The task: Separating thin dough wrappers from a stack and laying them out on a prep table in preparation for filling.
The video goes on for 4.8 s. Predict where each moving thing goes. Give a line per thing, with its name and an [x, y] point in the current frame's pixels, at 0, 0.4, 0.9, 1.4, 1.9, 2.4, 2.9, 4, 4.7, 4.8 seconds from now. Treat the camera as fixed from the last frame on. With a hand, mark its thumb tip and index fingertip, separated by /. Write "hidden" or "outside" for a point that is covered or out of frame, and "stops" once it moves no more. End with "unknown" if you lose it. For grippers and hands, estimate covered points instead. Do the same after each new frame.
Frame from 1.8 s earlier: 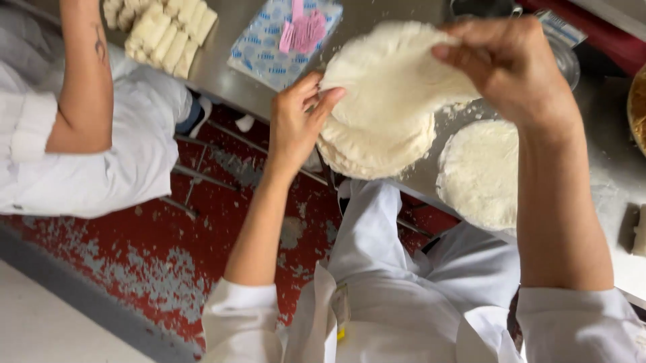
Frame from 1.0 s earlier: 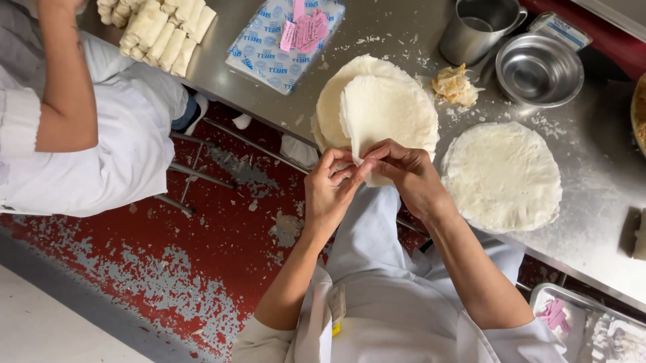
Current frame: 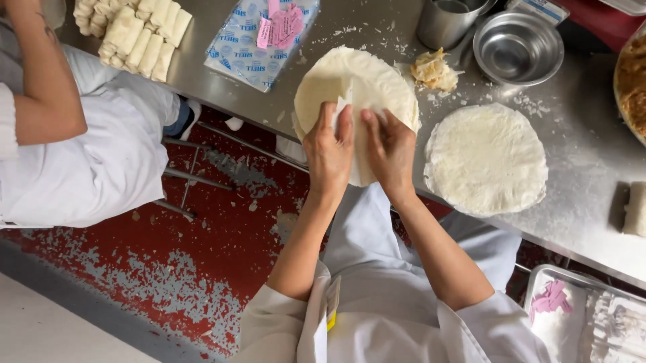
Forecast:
thin bunch of round dough wrappers: [365, 126] [455, 132] [502, 155] [521, 155] [610, 158] outside [375, 110] [374, 112] [370, 117] [368, 118]
single thin dough wrapper: hidden [404, 133] [463, 150] [480, 145] [490, 151] [489, 158] stops
left hand: [348, 109]/[344, 115] [384, 105]/[376, 110] [493, 147]/[506, 120] [463, 149]/[508, 105] [516, 164]/[520, 118] [520, 178]/[537, 133] [321, 148]/[331, 131] [351, 154]/[351, 147] [357, 164]/[348, 159] [347, 165]/[341, 168]
right hand: [366, 112]/[368, 136] [511, 106]/[506, 108] [545, 140]/[532, 149] [565, 133]/[554, 144] outside outside [362, 115]/[352, 117] [350, 164]/[351, 158] [350, 164]/[356, 162] [358, 160]/[362, 161]

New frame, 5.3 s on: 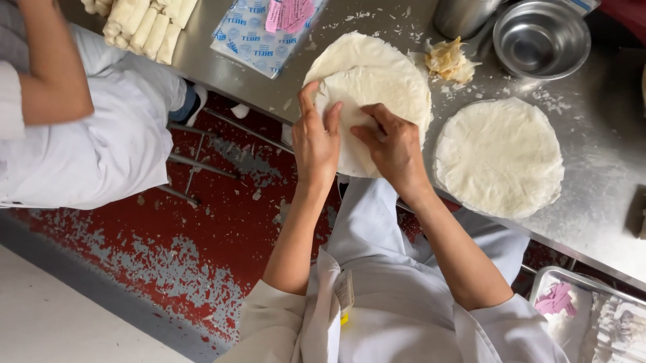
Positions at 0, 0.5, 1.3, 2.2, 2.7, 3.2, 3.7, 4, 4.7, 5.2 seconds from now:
thin bunch of round dough wrappers: [363, 119] [366, 122] [521, 152] [545, 170] [538, 165] [557, 168] [546, 165] [544, 166] stops
single thin dough wrapper: hidden hidden [533, 154] outside outside hidden hidden hidden hidden hidden
left hand: [337, 104]/[316, 84] [348, 87]/[334, 87] [480, 135]/[516, 94] [587, 189]/[584, 140] [582, 206]/[591, 153] [520, 155]/[545, 125] [511, 148]/[541, 132] [505, 150]/[539, 134] [498, 148]/[534, 133] [499, 146]/[533, 133]
right hand: [356, 130]/[364, 114] [366, 107]/[379, 119] [545, 146]/[537, 153] outside outside [571, 302]/[549, 301] [618, 308]/[626, 316] [620, 314]/outside [598, 308]/[636, 311] [619, 319]/[640, 327]

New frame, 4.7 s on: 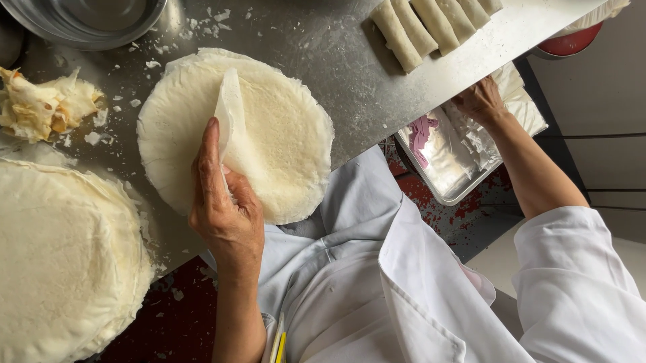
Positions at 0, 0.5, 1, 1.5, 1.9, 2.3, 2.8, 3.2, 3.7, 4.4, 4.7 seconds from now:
thin bunch of round dough wrappers: [264, 141] [264, 137] [266, 140] [246, 170] [229, 182] [235, 183] [226, 177] [225, 175] [241, 180] [250, 196] [251, 184]
left hand: [211, 169]/[210, 127] [209, 167]/[210, 127] [212, 170]/[213, 127] [198, 193]/[174, 140] [203, 256]/[194, 226] [242, 250]/[222, 236] [222, 240]/[195, 224] [214, 226]/[204, 220] [189, 195]/[130, 152] [214, 209]/[182, 180] [194, 180]/[185, 159]
right hand: [449, 104]/[467, 80] [465, 100]/[479, 92] [460, 97]/[471, 106] [403, 249]/[374, 246] [231, 267]/[229, 248] [245, 224]/[243, 225] [205, 218]/[212, 217] [201, 217]/[210, 222] [258, 229]/[268, 226] [223, 210]/[221, 206] [258, 144]/[258, 120]

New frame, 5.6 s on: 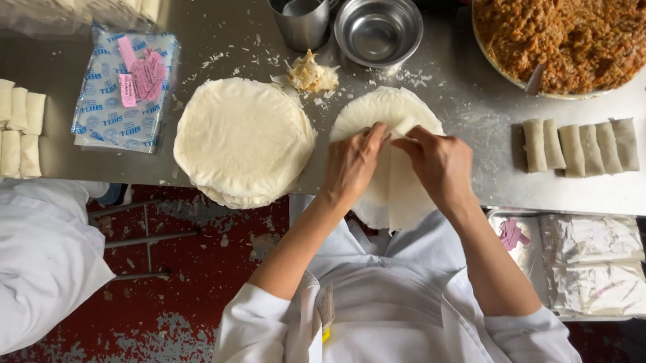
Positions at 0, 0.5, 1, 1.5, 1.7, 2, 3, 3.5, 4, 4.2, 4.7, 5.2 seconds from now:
thin bunch of round dough wrappers: [392, 176] [375, 151] [386, 147] hidden hidden hidden hidden hidden hidden hidden hidden hidden
small stack of round dough wrappers: [387, 136] [387, 136] [387, 136] [387, 136] [387, 136] [387, 136] [387, 136] [382, 153] [395, 137] [443, 91] [428, 144] [423, 149]
clump of dough scraps: [312, 75] [312, 75] [312, 75] [312, 75] [312, 75] [312, 75] [275, 67] stops
single thin dough wrapper: [412, 176] [429, 137] [567, 112] hidden hidden hidden hidden hidden hidden hidden hidden hidden
left hand: [380, 139]/[379, 134] [383, 143]/[393, 105] [422, 172]/[420, 118] [374, 175]/[377, 145] [402, 177]/[395, 135] [393, 187]/[393, 150] [213, 197]/[179, 184] [291, 214]/[228, 198] [377, 164]/[377, 139] [419, 76]/[411, 75] [393, 189]/[416, 177] [423, 164]/[416, 121]
right hand: [403, 143]/[409, 139] [456, 99]/[456, 109] [530, 62]/[511, 70] [409, 130]/[421, 97] [420, 134]/[410, 108] [408, 111]/[389, 112] [300, 73]/[277, 63] [391, 198]/[376, 178] [401, 140]/[394, 125] [473, 74]/[466, 73] [448, 221]/[438, 180] [426, 142]/[417, 113]

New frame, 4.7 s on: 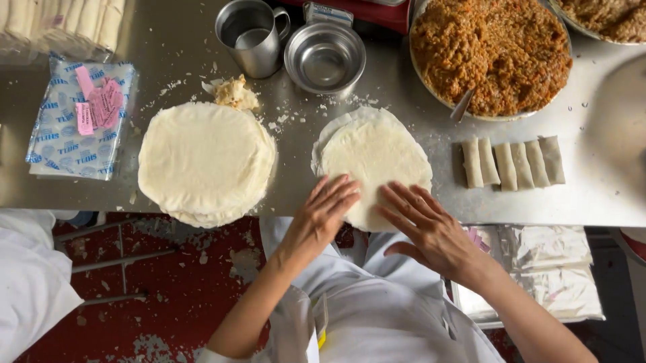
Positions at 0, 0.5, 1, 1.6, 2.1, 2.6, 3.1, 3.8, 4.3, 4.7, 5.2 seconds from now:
thick bunch of round dough wrappers: [205, 158] [205, 158] [205, 158] [202, 158] [210, 168] [232, 162] [238, 164] [234, 166] [236, 144] [244, 151] [252, 126]
left hand: [341, 212]/[360, 201] [367, 188]/[356, 149] [183, 217]/[182, 201] [117, 195]/[128, 177] [130, 221]/[147, 209] [212, 219]/[199, 198] [217, 214]/[187, 187] [216, 221]/[159, 187] [171, 177]/[183, 166] [139, 180]/[172, 159] [182, 207]/[136, 176]
right hand: [387, 243]/[375, 204] [368, 168]/[356, 142] [237, 212]/[214, 189] [198, 204]/[193, 200] [206, 207]/[204, 213] [203, 214]/[201, 195] [211, 203]/[215, 208] [196, 229]/[197, 218] [286, 203]/[274, 132] [267, 150]/[270, 139] [227, 166]/[228, 149]

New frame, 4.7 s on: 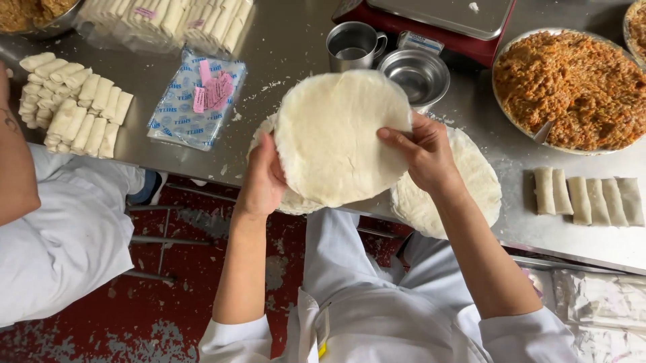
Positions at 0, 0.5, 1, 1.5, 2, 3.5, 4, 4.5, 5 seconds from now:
thick bunch of round dough wrappers: [343, 136] [357, 114] [323, 154] [329, 172] [336, 185] [325, 153] [330, 157] [343, 158] [322, 169]
single thin dough wrapper: hidden hidden [333, 153] [343, 166] [388, 170] [426, 175] stops
left hand: [288, 130]/[305, 123] [303, 164]/[266, 135] [325, 185]/[318, 167] [307, 166]/[294, 149] [308, 162]/[304, 144] [303, 191]/[284, 169] [322, 191]/[283, 163] [322, 194]/[320, 189] [301, 190]/[305, 181]
right hand: [377, 132]/[382, 123] [356, 132]/[360, 118] [338, 187]/[337, 171] [351, 171]/[354, 173] [415, 134]/[414, 139] [316, 201]/[315, 186] [324, 188]/[323, 184] [340, 188]/[339, 190] [323, 200]/[330, 177]

